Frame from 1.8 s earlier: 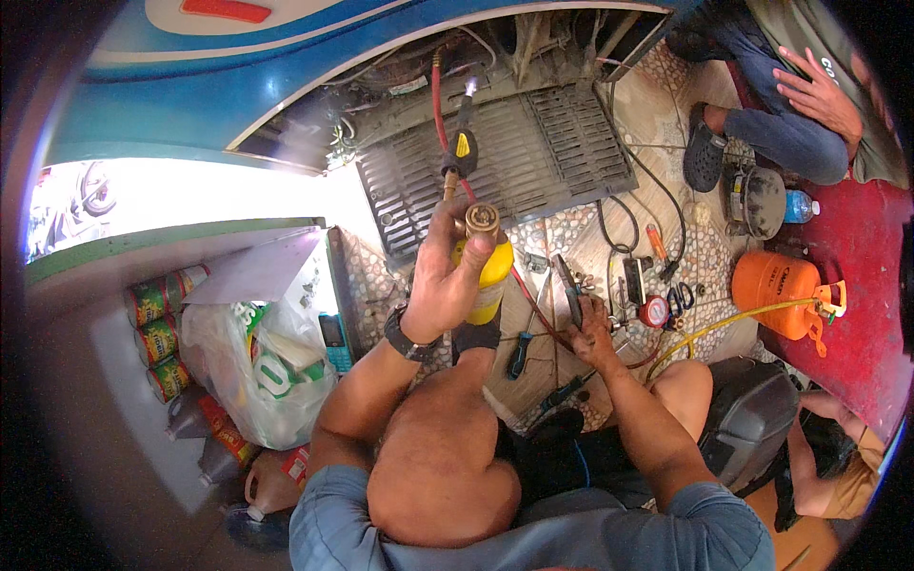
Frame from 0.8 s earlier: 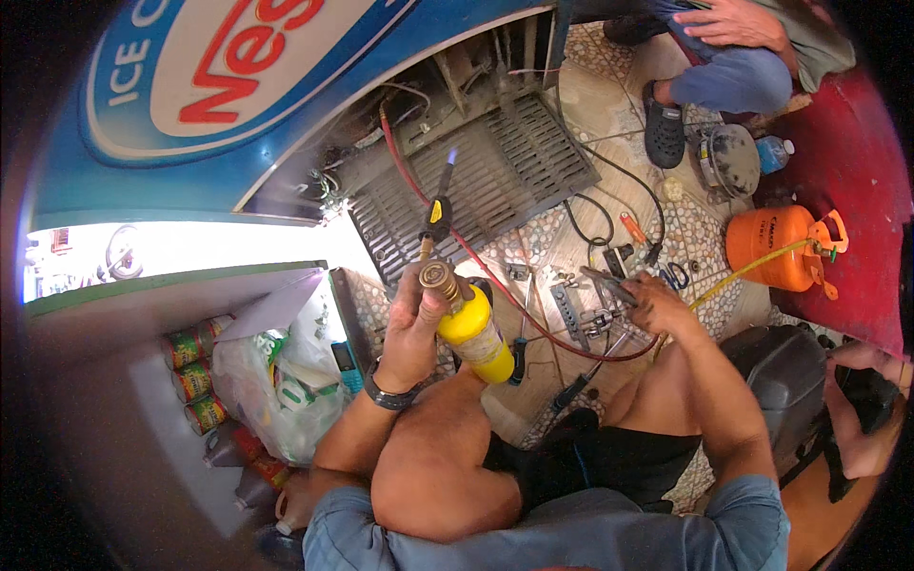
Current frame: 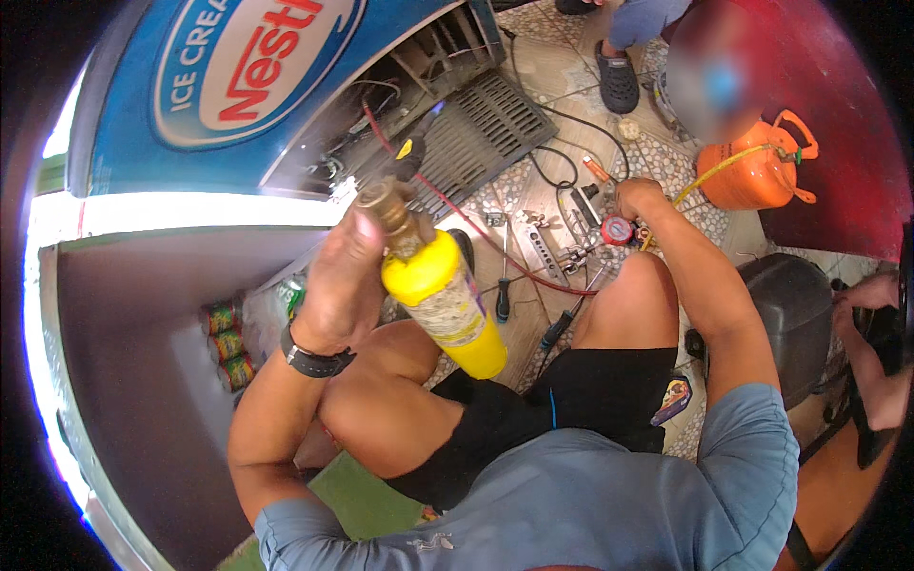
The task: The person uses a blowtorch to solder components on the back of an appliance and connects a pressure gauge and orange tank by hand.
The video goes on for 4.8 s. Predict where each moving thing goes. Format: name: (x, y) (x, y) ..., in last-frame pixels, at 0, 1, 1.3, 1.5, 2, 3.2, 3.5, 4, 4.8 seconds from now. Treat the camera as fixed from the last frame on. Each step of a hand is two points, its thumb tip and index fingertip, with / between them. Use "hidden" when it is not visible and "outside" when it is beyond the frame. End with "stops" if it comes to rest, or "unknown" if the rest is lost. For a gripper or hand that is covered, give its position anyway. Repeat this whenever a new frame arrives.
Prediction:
blowtorch with yellow gas cylinder: (421, 268) (486, 184) (495, 177) (499, 171) (503, 169) (552, 182) (552, 180) (559, 178) (520, 185)
left hand: (365, 211)/(408, 188) (470, 148)/(466, 147) (475, 139)/(479, 143) (482, 136)/(484, 141) (491, 143)/(500, 142) (567, 182)/(552, 165) (559, 179)/(551, 166) (565, 178)/(557, 165) (523, 150)/(527, 152)
right hand: (626, 212)/(628, 205) (622, 215)/(629, 209) (620, 216)/(631, 210) (617, 217)/(632, 213) (618, 222)/(633, 214) (627, 244)/(639, 220) (618, 235)/(635, 217) (622, 225)/(637, 217) (609, 251)/(630, 243)

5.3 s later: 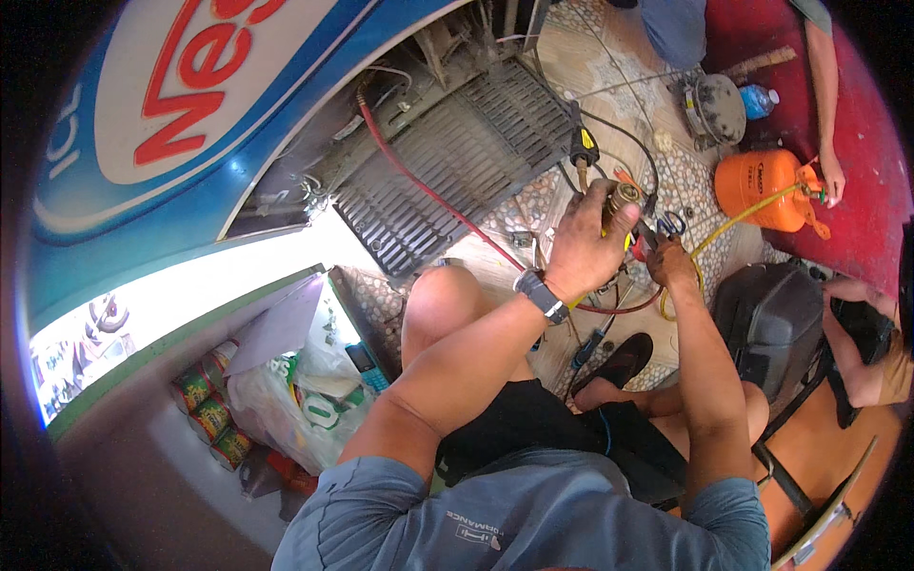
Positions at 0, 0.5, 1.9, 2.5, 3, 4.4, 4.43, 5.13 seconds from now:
blowtorch with yellow gas cylinder: (623, 217) (633, 207) (643, 208) (652, 209) (661, 219) (612, 307) (604, 315) (466, 232)
left hand: (638, 207)/(609, 186) (648, 210)/(623, 190) (662, 213)/(639, 196) (670, 214)/(643, 194) (678, 223)/(651, 193) (630, 290)/(589, 259) (624, 293)/(582, 261) (453, 179)/(444, 178)
right hand: (650, 251)/(658, 240) (654, 228)/(667, 214) (654, 230)/(663, 224) (656, 232)/(662, 227) (655, 241)/(674, 220) (655, 220)/(652, 208) (652, 220)/(650, 208) (645, 216)/(644, 205)

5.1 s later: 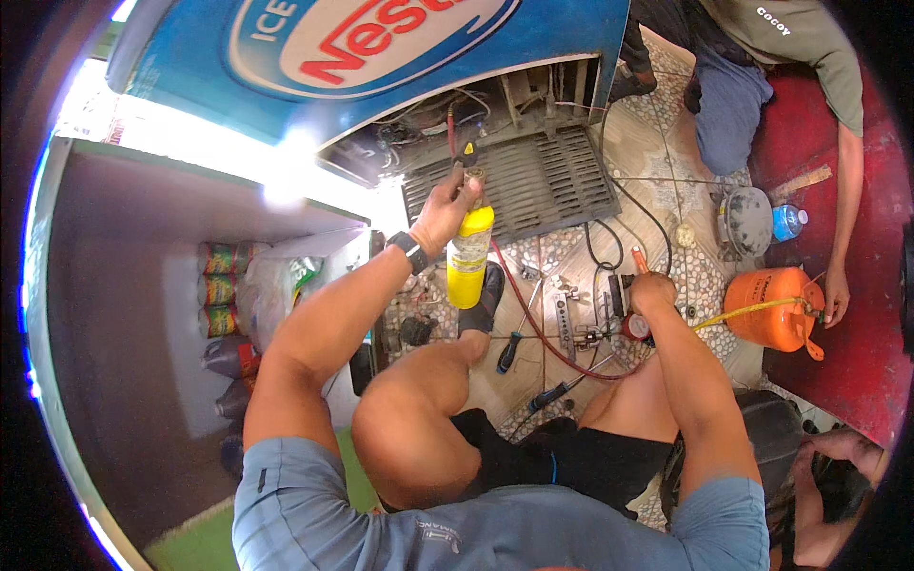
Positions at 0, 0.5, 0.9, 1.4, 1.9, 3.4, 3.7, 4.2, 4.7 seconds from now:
blowtorch with yellow gas cylinder: (474, 224) (473, 228) (464, 226) (463, 228) (457, 228) (457, 227) stops
left hand: (477, 179)/(477, 183) (474, 206)/(473, 200) (462, 204)/(468, 201) (460, 206)/(465, 199) (454, 207)/(461, 200) (453, 207)/(463, 203) (449, 209)/(460, 205) (441, 208)/(457, 206) (439, 206)/(459, 206)
right hand: (643, 296)/(647, 288) (656, 315)/(664, 308) (656, 316)/(668, 309) (657, 319)/(670, 309) (657, 315)/(669, 307) stops

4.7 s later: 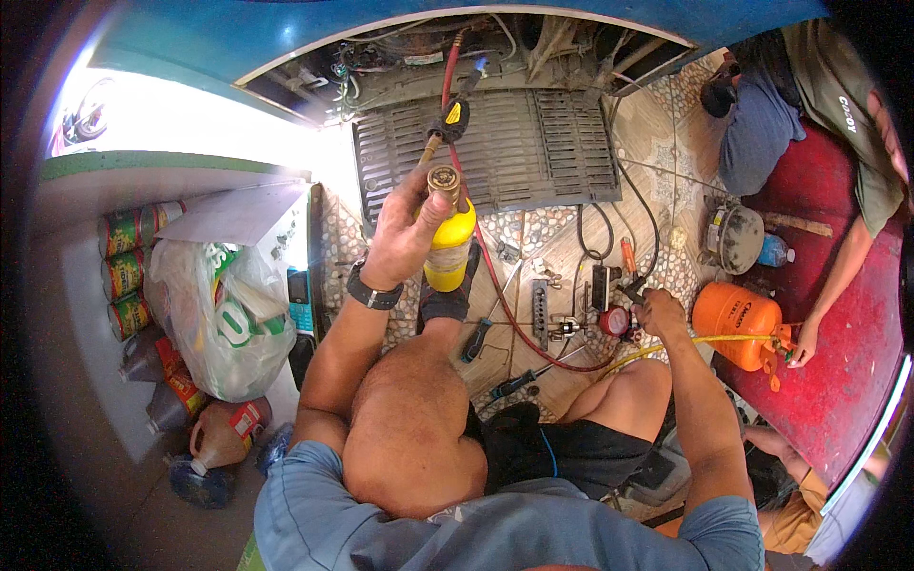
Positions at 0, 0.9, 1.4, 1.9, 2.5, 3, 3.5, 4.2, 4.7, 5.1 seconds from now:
blowtorch with yellow gas cylinder: (451, 221) (455, 221) (458, 220) (461, 222) (458, 218) (462, 224) (462, 238) (458, 230) (461, 217) (461, 221)
left hand: (446, 197)/(459, 185) (453, 197)/(463, 182) (455, 200)/(463, 184) (461, 200)/(467, 187) (458, 194)/(465, 183) (461, 201)/(466, 188) (460, 226)/(466, 203) (456, 215)/(464, 197) (461, 196)/(466, 182) (460, 200)/(467, 185)

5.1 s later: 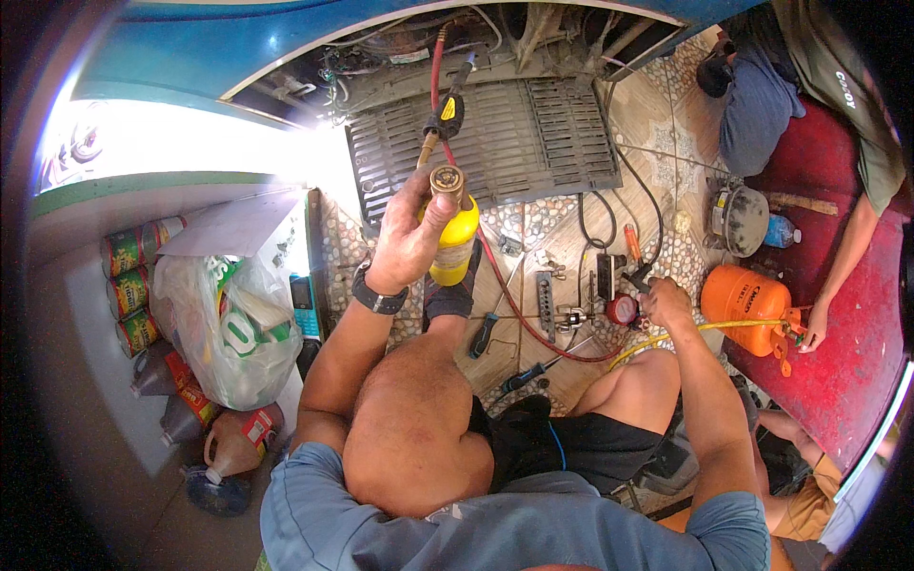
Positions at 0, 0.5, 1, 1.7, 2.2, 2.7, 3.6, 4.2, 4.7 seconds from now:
blowtorch with yellow gas cylinder: (456, 218) (456, 219) (456, 223) (457, 226) (459, 226) (461, 241) (399, 302) stops
pliers with teal and black handles: (640, 285) (640, 285) (640, 285) (640, 284) (640, 286) (638, 289) (506, 99) (487, 81) (481, 97)
left hand: (452, 198)/(460, 181) (452, 199)/(459, 182) (453, 204)/(459, 189) (454, 206)/(461, 185) (460, 208)/(464, 190) (465, 236)/(464, 202) (395, 345)/(400, 300) (400, 351)/(399, 306) (396, 352)/(401, 301)
right hand: (643, 297)/(651, 285) (641, 297)/(652, 286) (641, 297)/(651, 288) (640, 298)/(651, 285) (642, 297)/(652, 286) (641, 304)/(653, 297) (498, 93)/(504, 98) (468, 57)/(480, 63) (447, 79)/(460, 87)

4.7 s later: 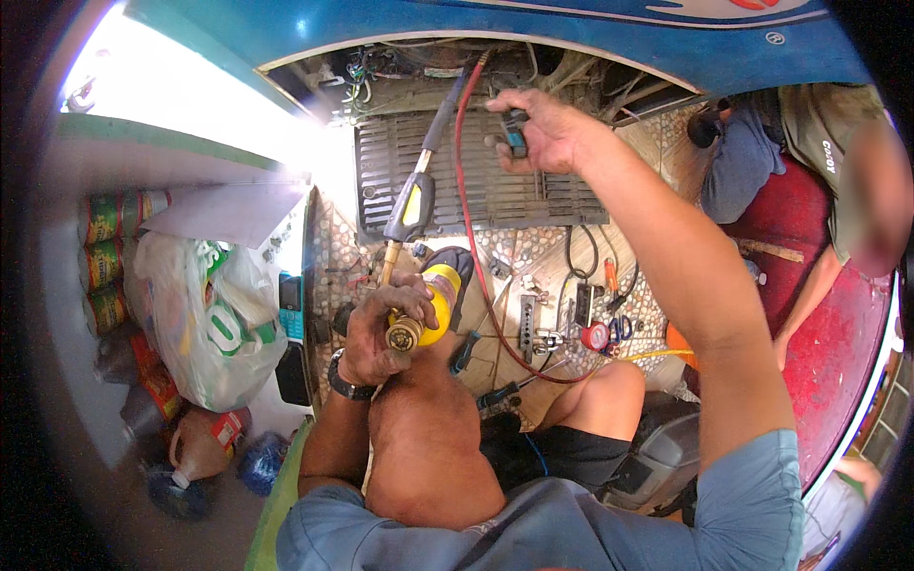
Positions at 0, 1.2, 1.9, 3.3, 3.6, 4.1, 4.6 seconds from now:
blowtorch with yellow gas cylinder: (421, 311) (424, 307) (424, 308) (447, 288) (457, 292) (473, 248) (484, 233)
pliers with teal and black handles: (511, 127) (504, 134) (477, 145) (621, 289) (633, 288) (609, 283) (609, 283)
left hand: (416, 364)/(419, 313) (413, 365)/(415, 314) (405, 361)/(412, 311) (442, 318)/(444, 269) (459, 327)/(457, 276) (482, 234)/(474, 212) (502, 212)/(487, 196)
right hand: (485, 104)/(491, 112) (486, 112)/(492, 122) (460, 124)/(468, 129) (632, 318)/(631, 285) (645, 308)/(637, 283) (626, 298)/(619, 283) (627, 299)/(620, 286)

